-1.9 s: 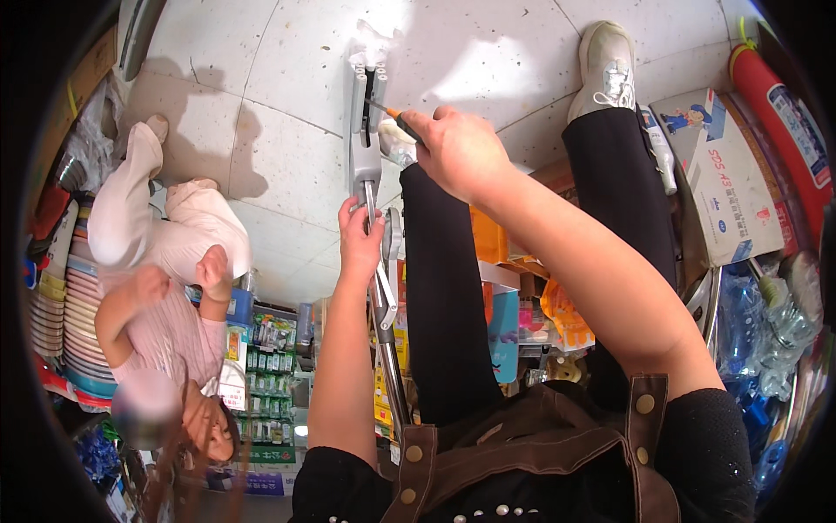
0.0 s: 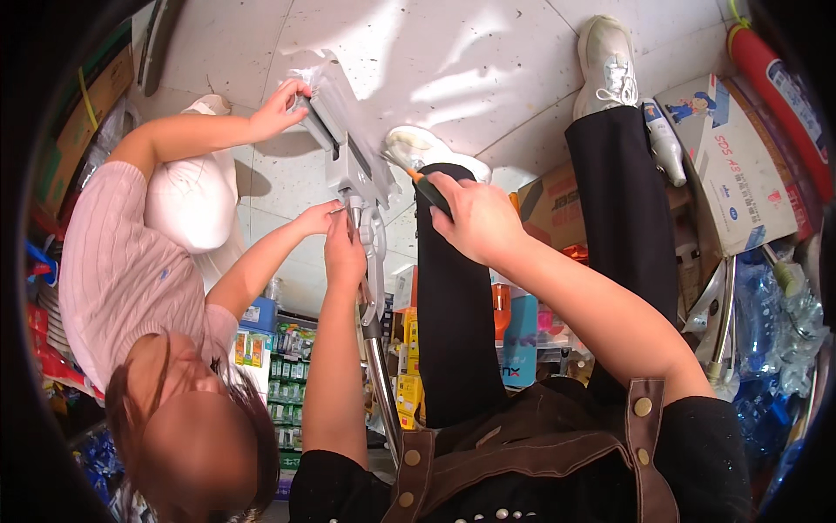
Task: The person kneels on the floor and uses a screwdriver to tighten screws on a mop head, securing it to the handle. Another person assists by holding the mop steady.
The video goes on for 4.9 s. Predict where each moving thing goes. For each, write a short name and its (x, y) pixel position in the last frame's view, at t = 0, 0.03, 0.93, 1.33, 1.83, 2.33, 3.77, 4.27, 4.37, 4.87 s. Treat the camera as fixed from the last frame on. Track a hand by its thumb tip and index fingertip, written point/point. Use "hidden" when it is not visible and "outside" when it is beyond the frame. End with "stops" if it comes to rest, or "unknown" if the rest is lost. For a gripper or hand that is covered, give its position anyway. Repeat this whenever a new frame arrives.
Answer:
grey mop with metal handle: (358, 222) (356, 223) (337, 274) (350, 325) (254, 426) stops
green and orange screwdriver: (422, 183) (423, 186) (499, 216) (613, 198) (498, 243) (496, 236) hidden hidden hidden hidden
left hand: (355, 232)/(345, 211) (351, 233)/(343, 211) (354, 285)/(325, 275) (373, 331)/(355, 328) (388, 336)/(372, 321) (437, 374)/(426, 347) outside outside outside outside
right hand: (436, 209)/(434, 178) (440, 215)/(440, 184) (515, 253)/(523, 222) (622, 236)/(634, 202) (507, 304)/(520, 261) (496, 341)/(508, 280) unknown

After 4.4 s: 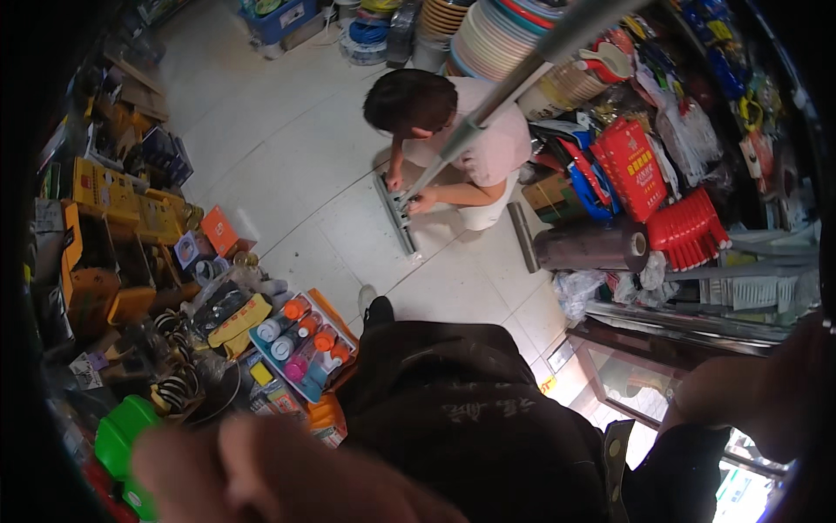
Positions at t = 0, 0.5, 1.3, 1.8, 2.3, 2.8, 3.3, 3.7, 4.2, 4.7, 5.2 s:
green and orange screwdriver: hidden hidden (419, 248) (392, 231) (389, 162) stops

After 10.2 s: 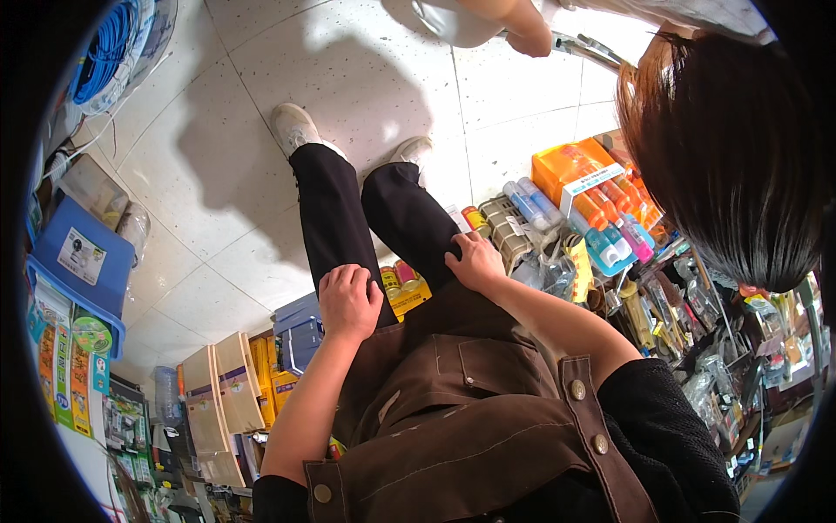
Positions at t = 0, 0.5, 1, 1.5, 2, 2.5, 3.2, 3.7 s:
right hand: (448, 257)/(457, 241) (449, 257)/(457, 242) (449, 257)/(457, 241) (450, 254)/(459, 239) (452, 246)/(461, 231) (449, 244)/(460, 228) (478, 137)/(494, 121) (514, 60)/(520, 57)

